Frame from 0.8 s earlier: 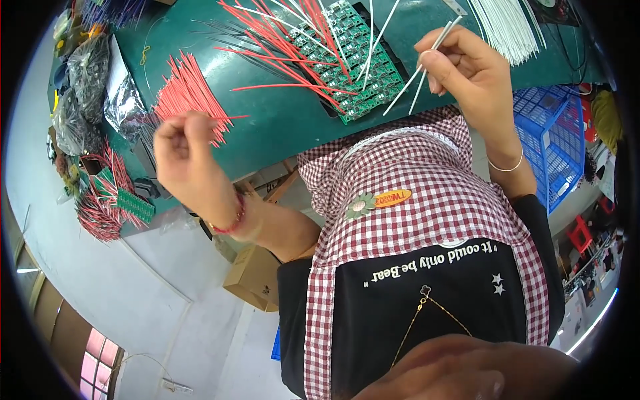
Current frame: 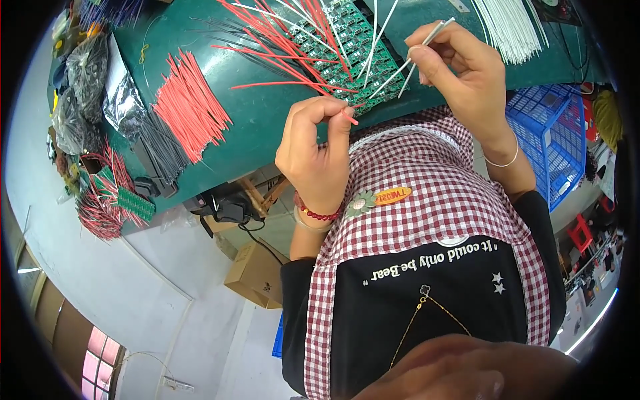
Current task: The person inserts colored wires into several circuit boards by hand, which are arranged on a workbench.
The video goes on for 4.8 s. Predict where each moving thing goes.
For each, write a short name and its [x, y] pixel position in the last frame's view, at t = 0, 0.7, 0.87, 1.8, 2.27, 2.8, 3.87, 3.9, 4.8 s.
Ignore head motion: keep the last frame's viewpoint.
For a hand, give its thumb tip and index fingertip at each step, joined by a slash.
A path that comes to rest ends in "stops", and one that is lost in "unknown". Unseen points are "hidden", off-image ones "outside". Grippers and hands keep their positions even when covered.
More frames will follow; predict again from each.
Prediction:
red wire: [348, 117] [349, 114] [350, 113] [355, 109] [355, 108] [359, 111] hidden hidden [351, 1]
small bunch of white wires: [413, 59] [412, 65] [407, 64] [405, 63] [403, 61] [403, 61] [350, 39] [346, 37] outside
left hand: [346, 104]/[335, 107] [346, 103]/[336, 104] [346, 102]/[335, 103] [346, 101]/[337, 100] [349, 101]/[338, 100] [349, 101]/[340, 101] [260, 104]/[262, 104] [263, 101]/[265, 101] [171, 123]/[168, 132]
right hand: [412, 53]/[407, 43] [409, 61]/[410, 52] [403, 65]/[404, 53] [401, 62]/[402, 52] [399, 61]/[400, 51] [398, 61]/[398, 51] [368, 59]/[358, 39] [361, 59]/[351, 41] outside

